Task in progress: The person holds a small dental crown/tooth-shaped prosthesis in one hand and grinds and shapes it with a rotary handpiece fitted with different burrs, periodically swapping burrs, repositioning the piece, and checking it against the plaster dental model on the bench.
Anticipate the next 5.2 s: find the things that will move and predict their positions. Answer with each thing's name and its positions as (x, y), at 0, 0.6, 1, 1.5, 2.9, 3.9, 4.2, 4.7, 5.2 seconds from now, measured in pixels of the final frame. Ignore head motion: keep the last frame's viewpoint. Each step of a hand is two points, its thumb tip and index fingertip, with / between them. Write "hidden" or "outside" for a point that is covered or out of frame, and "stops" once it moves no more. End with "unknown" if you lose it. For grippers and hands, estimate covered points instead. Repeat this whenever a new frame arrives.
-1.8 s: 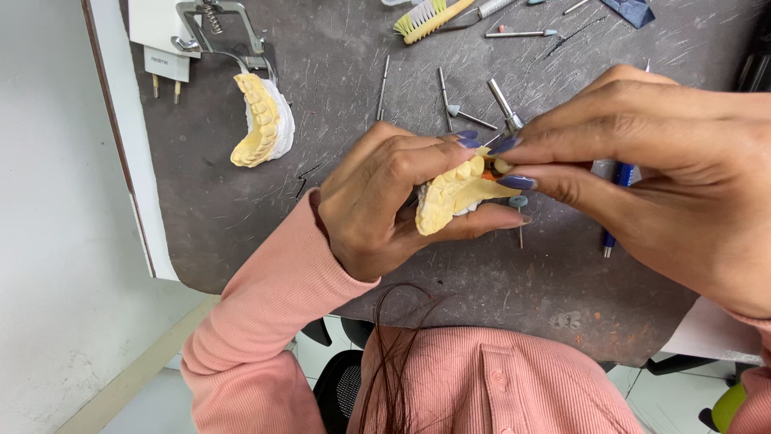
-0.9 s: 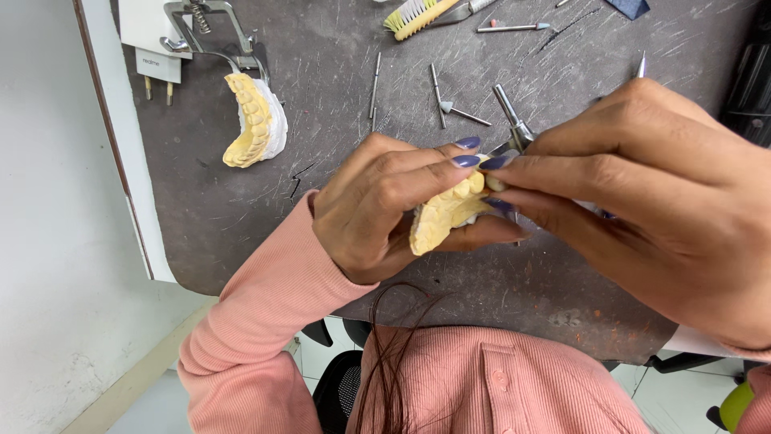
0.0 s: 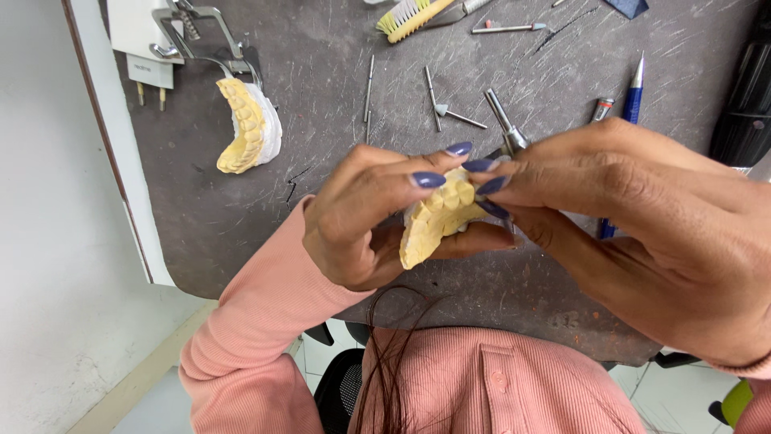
yellow plaster dental model with orange implant site and metal hinge: (443, 213) (457, 231) (460, 217) (460, 228) (464, 194) (474, 218) (470, 214) (456, 211) (465, 216)
small ivory dental crown: (477, 192) (470, 230) (487, 227) (486, 247) (485, 184) (481, 188) (473, 197) (471, 219) (470, 215)
left hand: (472, 245)/(430, 185) (491, 271)/(441, 204) (516, 254)/(459, 156) (488, 259)/(468, 174) (428, 161)/(464, 94) (454, 169)/(505, 124) (444, 185)/(463, 103) (403, 220)/(418, 114) (415, 183)/(441, 101)
right hand: (507, 218)/(513, 175) (544, 195)/(535, 103) (550, 204)/(538, 155) (523, 226)/(553, 205) (511, 199)/(493, 171) (526, 249)/(495, 136) (506, 238)/(507, 152) (512, 235)/(510, 184) (511, 247)/(514, 179)

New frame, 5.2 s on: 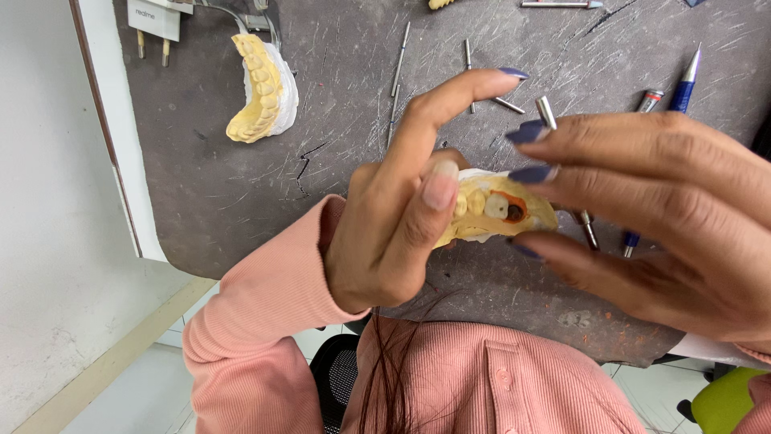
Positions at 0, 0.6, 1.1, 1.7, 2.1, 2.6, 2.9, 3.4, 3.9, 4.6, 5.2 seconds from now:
yellow plaster dental model with orange implant site and metal hinge: (492, 207) (506, 221) (503, 236) (500, 239) (491, 231) (485, 225) (503, 233) (499, 238) (507, 237) (503, 212) (495, 218)
small ivory dental crown: (496, 206) hidden hidden hidden (520, 266) (491, 191) (499, 189) (505, 205) (518, 219) (528, 248) (510, 267)
left hand: (448, 167)/(474, 82) (499, 228)/(543, 223) (492, 253)/(550, 259) (492, 256)/(504, 259) (535, 283)/(503, 186) (457, 163)/(509, 100) (478, 195)/(493, 76) (449, 210)/(484, 97) (466, 205)/(482, 94) (471, 243)/(483, 151) (487, 285)/(495, 162)
right hand: (532, 242)/(550, 171) (600, 265)/(605, 263) (588, 279)/(607, 280) (608, 283)/(614, 274) (564, 265)/(592, 182) (653, 208)/(566, 148) (643, 153)/(545, 163) (621, 182)/(533, 180) (629, 216)/(569, 166) (594, 294)/(593, 231) (590, 333)/(607, 255)

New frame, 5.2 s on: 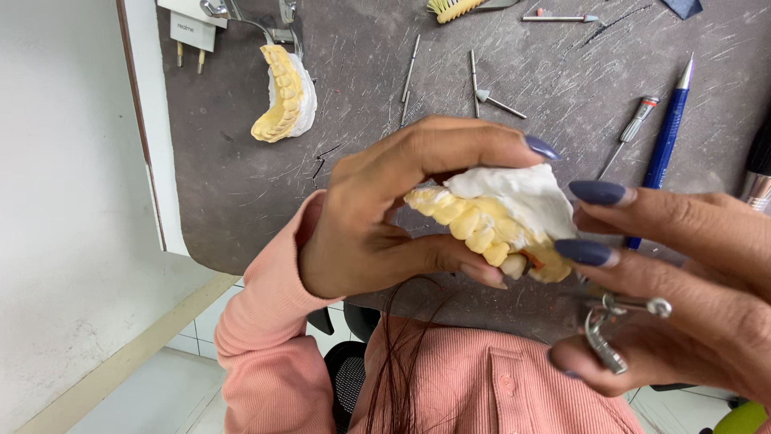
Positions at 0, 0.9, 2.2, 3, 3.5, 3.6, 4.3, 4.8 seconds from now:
yellow plaster dental model with orange implant site and metal hinge: (500, 219) (479, 157) (482, 103) (499, 120) stops
small ivory dental crown: (513, 265) hidden hidden hidden (526, 103) stops
black and silver rotary handpiece: (759, 163) (759, 163) (709, 112) outside (497, 302) (493, 310) (488, 304) (493, 345)
burr with light blue cylindrical tip: hidden hidden (511, 185) (600, 179) (382, 305) (377, 303) (390, 236) (507, 205)
left hand: (490, 281)/(497, 160) (460, 157)/(471, 124) (453, 103)/(459, 76) (544, 205)/(545, 110) (467, 319)/(478, 317) (482, 327)/(464, 339) (361, 232)/(394, 249) (454, 200)/(433, 162)
right hand: (596, 339)/(611, 258) (537, 182)/(534, 116) (732, 127)/(764, 68) (692, 149)/outside (516, 316)/(531, 275) (508, 334)/(514, 295) (495, 368)/(514, 359) (513, 404)/(507, 379)

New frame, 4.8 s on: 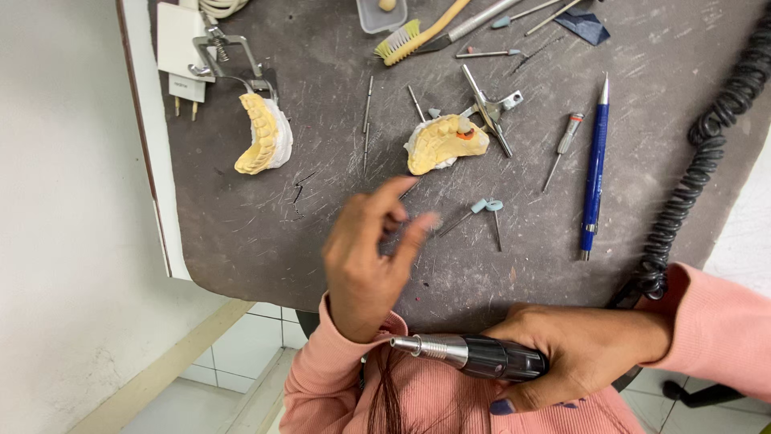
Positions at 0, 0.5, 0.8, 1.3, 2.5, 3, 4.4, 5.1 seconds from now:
black and silver rotary handpiece: (482, 356) (490, 346) (499, 347) (504, 337) (508, 328) (494, 331) (585, 262) (634, 238)
thin metal burr: (366, 149) (366, 149) (366, 149) (366, 149) (366, 149) hidden (472, 282) (426, 252)
left hand: (431, 216)/(407, 183) (415, 197)/(398, 158) (401, 196)/(403, 168) (367, 219)/(351, 182) (379, 152)/(401, 101) (395, 182)/(425, 128) (446, 290)/(440, 269) (498, 300)/(505, 276)
right hand: (502, 414)/(497, 389) (509, 409)/(515, 381) (516, 412)/(524, 389) (518, 404)/(537, 380) (523, 398)/(546, 380) (512, 394)/(530, 383) (511, 316)/(509, 289) (533, 290)/(549, 262)

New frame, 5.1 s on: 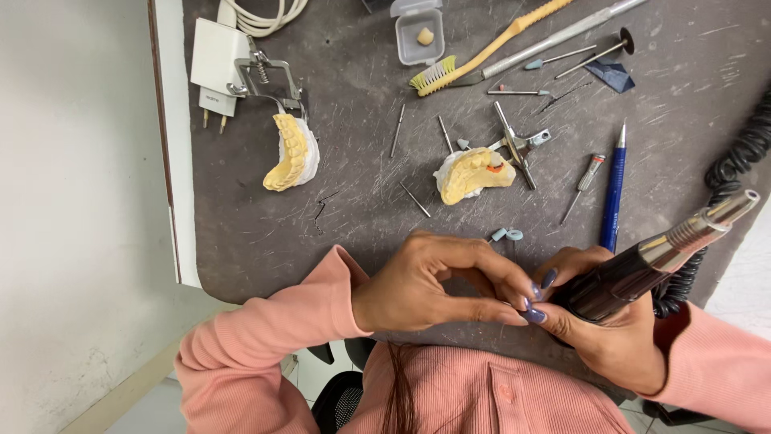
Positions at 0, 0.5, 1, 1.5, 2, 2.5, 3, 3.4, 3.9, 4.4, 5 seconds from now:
small ivory dental crown: (494, 160) (494, 160) (494, 160) (494, 160) (494, 160) (494, 160) (494, 160) (494, 160) (494, 160) (494, 160) (497, 188)
black and silver rotary handpiece: (638, 268) (530, 283) (540, 305) (542, 307) (540, 292) (535, 285) (531, 273) (535, 268) (440, 363) (402, 288) (648, 222)
thin metal burr: (449, 278) (411, 249) (444, 251) (472, 260) (463, 241) (456, 231) (456, 215) (459, 177) (322, 322) (227, 236) (355, 195)
left hand: (509, 323)/(516, 299) (391, 245)/(372, 231) (423, 238)/(402, 224) (462, 271)/(444, 252) (446, 237)/(453, 224) (442, 224)/(452, 215) (439, 208)/(451, 195) (436, 207)/(447, 154) (449, 391)/(480, 369) (357, 317)/(368, 252) (494, 178)/(497, 128)
right hand: (536, 311)/(554, 285) (550, 324)/(509, 293) (547, 342)/(522, 303) (551, 343)/(521, 308) (566, 325)/(520, 308) (564, 316)/(521, 304) (563, 304)/(517, 293) (556, 320)/(520, 295) (480, 406)/(488, 409) (452, 387)/(450, 297) (641, 217)/(632, 175)

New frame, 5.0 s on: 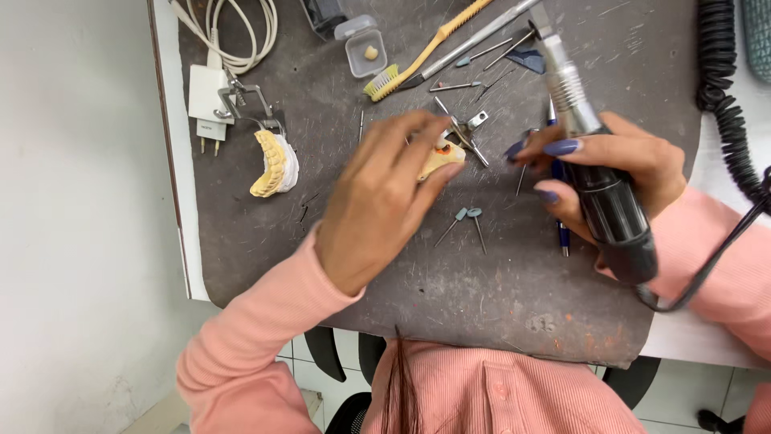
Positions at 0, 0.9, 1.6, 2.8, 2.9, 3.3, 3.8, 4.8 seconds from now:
yellow plaster dental model with orange implant site and metal hinge: (441, 159) (389, 157) stops
small ivory dental crown: (448, 167) (458, 203) hidden (475, 233) (475, 237) (479, 240) (481, 251) (482, 249)
black and silver rotary handpiece: (602, 187) (616, 212) (629, 259) (622, 270) (627, 274) (639, 288) (632, 289) (629, 285)
thin metal burr: (322, 190) (468, 130) (487, 176) (489, 212) (491, 222) (494, 236) (495, 250) (492, 244)
left hand: (454, 166)/(447, 120) (450, 214)/(447, 198) (466, 224)/(468, 207) (465, 262)/(436, 208) (467, 262)/(431, 205) (469, 259)/(430, 206) (471, 270)/(433, 220) (473, 267)/(414, 200)
right hand: (593, 183)/(581, 148) (537, 213)/(558, 166) (551, 244)/(538, 192) (522, 282)/(525, 231) (536, 304)/(520, 249) (544, 287)/(563, 252) (544, 284)/(555, 257) (525, 280)/(549, 252)

